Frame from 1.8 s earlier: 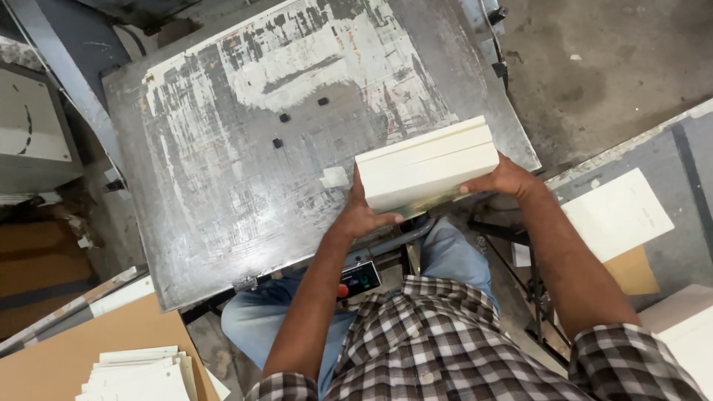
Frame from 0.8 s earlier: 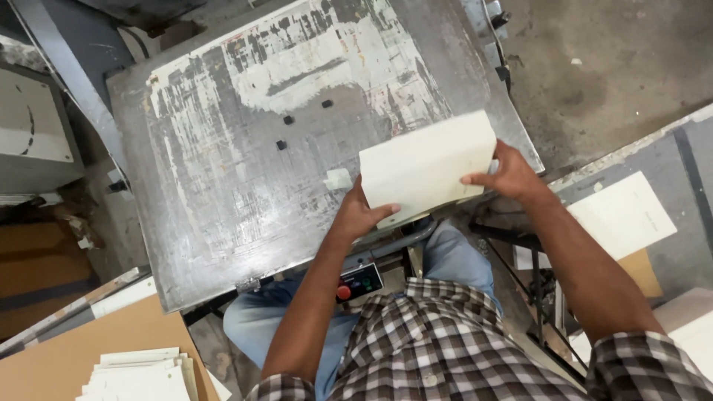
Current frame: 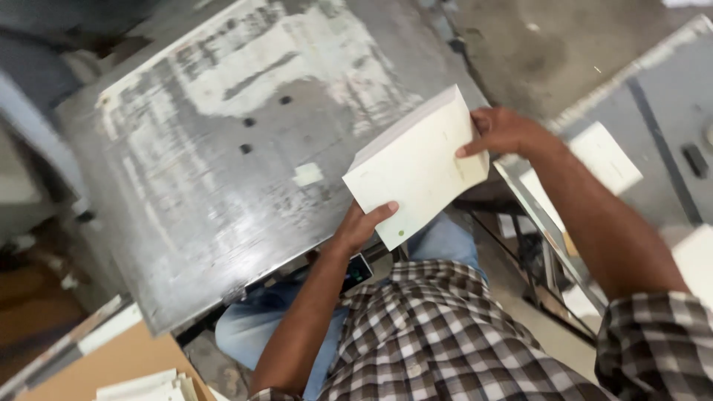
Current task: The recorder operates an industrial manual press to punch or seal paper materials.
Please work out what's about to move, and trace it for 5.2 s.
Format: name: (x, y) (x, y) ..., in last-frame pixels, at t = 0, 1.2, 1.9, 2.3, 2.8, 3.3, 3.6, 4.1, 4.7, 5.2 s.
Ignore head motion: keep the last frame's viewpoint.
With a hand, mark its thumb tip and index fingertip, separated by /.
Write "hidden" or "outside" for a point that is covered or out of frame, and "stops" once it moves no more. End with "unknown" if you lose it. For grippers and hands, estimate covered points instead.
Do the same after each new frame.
thick stack of white cards: (418, 167) (547, 199) (545, 187) (547, 176) (570, 162) stops
left hand: (395, 206)/(389, 186) (518, 233)/(515, 222) (521, 226)/(517, 220) (438, 253)/(435, 235) (258, 340)/(246, 333) (332, 375)/(326, 360) (333, 377)/(337, 362) (350, 371)/(354, 362) (346, 369)/(356, 359) (295, 372)/(290, 363)
right hand: (462, 157)/(467, 121) (586, 201)/(596, 174) (558, 199)/(565, 184) (560, 190)/(572, 163) (579, 157)/(592, 135) (450, 202)/(450, 189) (381, 269)/(375, 264) (376, 269)/(396, 269) (363, 269)/(385, 269) (418, 219)/(417, 214)

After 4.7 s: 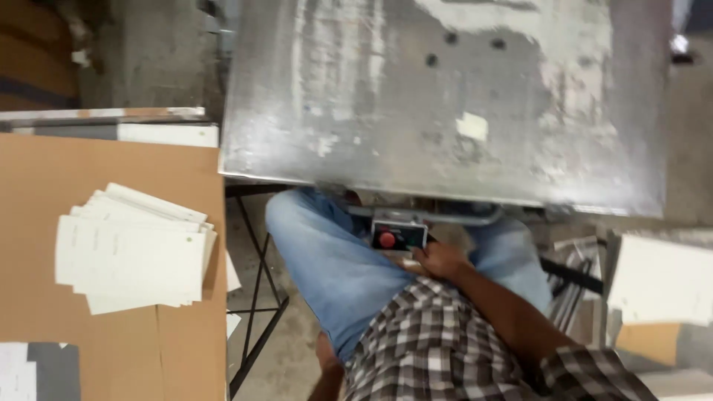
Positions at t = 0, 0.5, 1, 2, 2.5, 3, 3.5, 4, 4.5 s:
white printed card: hidden hidden hidden outside outside outside (520, 147) (485, 104) (479, 104)
left hand: (321, 323)/(332, 319) (292, 301)/(288, 290) (407, 241)/(406, 232) (438, 255)/(438, 244) (436, 255)/(437, 244) (437, 259)/(440, 251) (433, 261)/(432, 254) (429, 270)/(423, 261) (428, 275)/(422, 267)
right hand: (414, 254)/(428, 266) (520, 249)/(520, 245) (624, 282)/(674, 276) (648, 290)/(662, 276) (642, 291)/(667, 275) outside (532, 197)/(513, 176) (498, 156)/(482, 136) (494, 153)/(479, 135)

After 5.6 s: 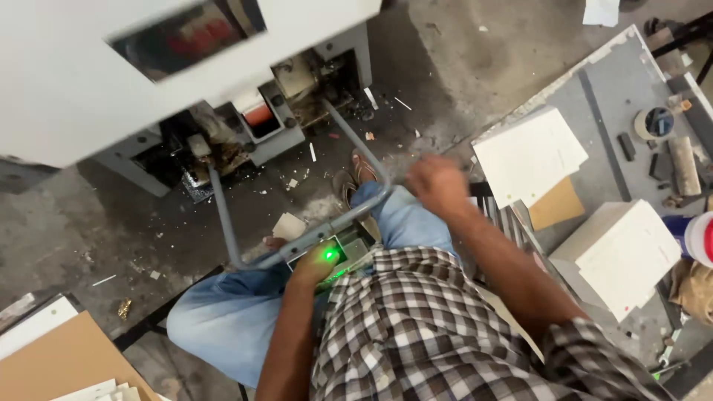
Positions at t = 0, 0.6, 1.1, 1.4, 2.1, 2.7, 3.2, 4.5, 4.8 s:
white printed card: hidden hidden hidden (196, 38) (262, 135) outside outside hidden hidden
white printed card: hidden hidden (533, 150) (535, 155) (499, 93) (272, 135) (273, 133) hidden hidden
left hand: (336, 256)/(334, 247) (329, 255)/(330, 252) (328, 247)/(325, 230) (275, 161)/(270, 154) (273, 172)/(275, 154) outside outside unknown
right hand: (409, 179)/(414, 174) (489, 189)/(507, 171) (499, 190)/(505, 172) (516, 186)/(510, 175) (507, 127)/(507, 119) (321, 166)/(296, 154) (319, 165)/(296, 153) (387, 159)/(386, 145) (474, 186)/(499, 166)

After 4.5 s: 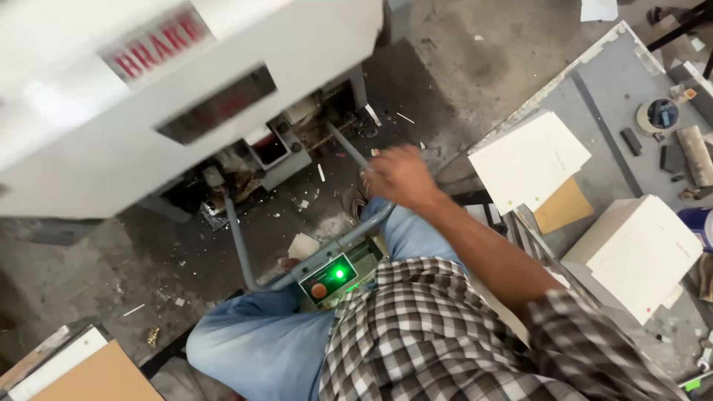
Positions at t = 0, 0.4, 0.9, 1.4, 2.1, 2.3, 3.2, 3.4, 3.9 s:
white printed card: hidden hidden hidden hidden (246, 165) (243, 190) outside outside outside
white printed card: hidden hidden (530, 151) (529, 167) (439, 85) (332, 122) (261, 171) stops
right hand: (373, 177)/(371, 164) (468, 191)/(489, 168) (493, 185)/(501, 168) (508, 205)/(506, 192) (479, 127)/(478, 110) (383, 159)/(369, 147) (309, 194)/(287, 187) (308, 191)/(288, 185) (273, 199)/(272, 170)

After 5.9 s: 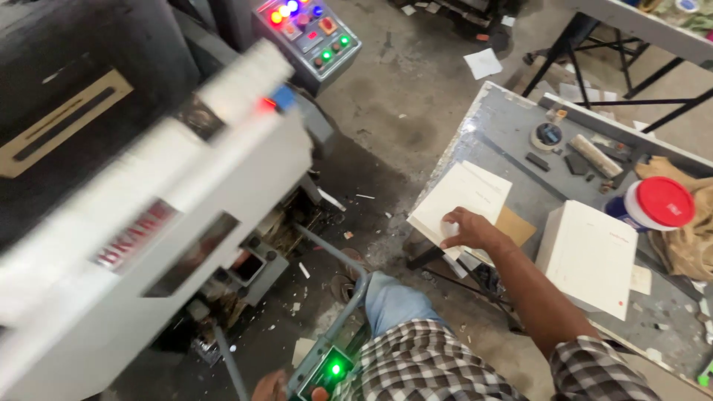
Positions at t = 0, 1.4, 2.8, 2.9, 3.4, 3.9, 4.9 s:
white printed card: (459, 203) (241, 262) (202, 255) (178, 240) hidden hidden (198, 254)
white printed card: hidden hidden hidden hidden hidden (453, 196) (487, 169)
left hand: (282, 375)/(282, 367) outside outside outside (275, 396)/(274, 378) (278, 400)/(277, 386) (240, 284)/(207, 270)
right hand: (445, 244)/(446, 221) (287, 272)/(265, 269) (205, 272)/(206, 241) (194, 256)/(190, 227) (403, 241)/(407, 219) (433, 236)/(436, 218) (496, 181)/(497, 179)

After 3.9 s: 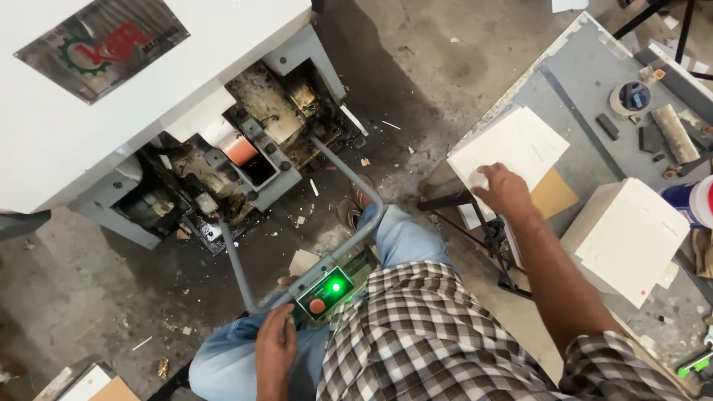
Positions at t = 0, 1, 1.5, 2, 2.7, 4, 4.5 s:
white printed card: hidden (222, 163) (237, 193) outside outside hidden hidden
white printed card: (508, 151) (551, 129) (328, 130) (246, 186) (246, 186) hidden hidden
left hand: (288, 319)/(289, 307) (263, 203)/(230, 182) (244, 227)/(246, 209) outside outside unknown
right hand: (473, 190)/(480, 172) (560, 143)/(560, 140) (379, 159)/(370, 146) (296, 204)/(276, 197) (288, 214)/(272, 196) (431, 192)/(445, 169) (472, 195)/(482, 169)

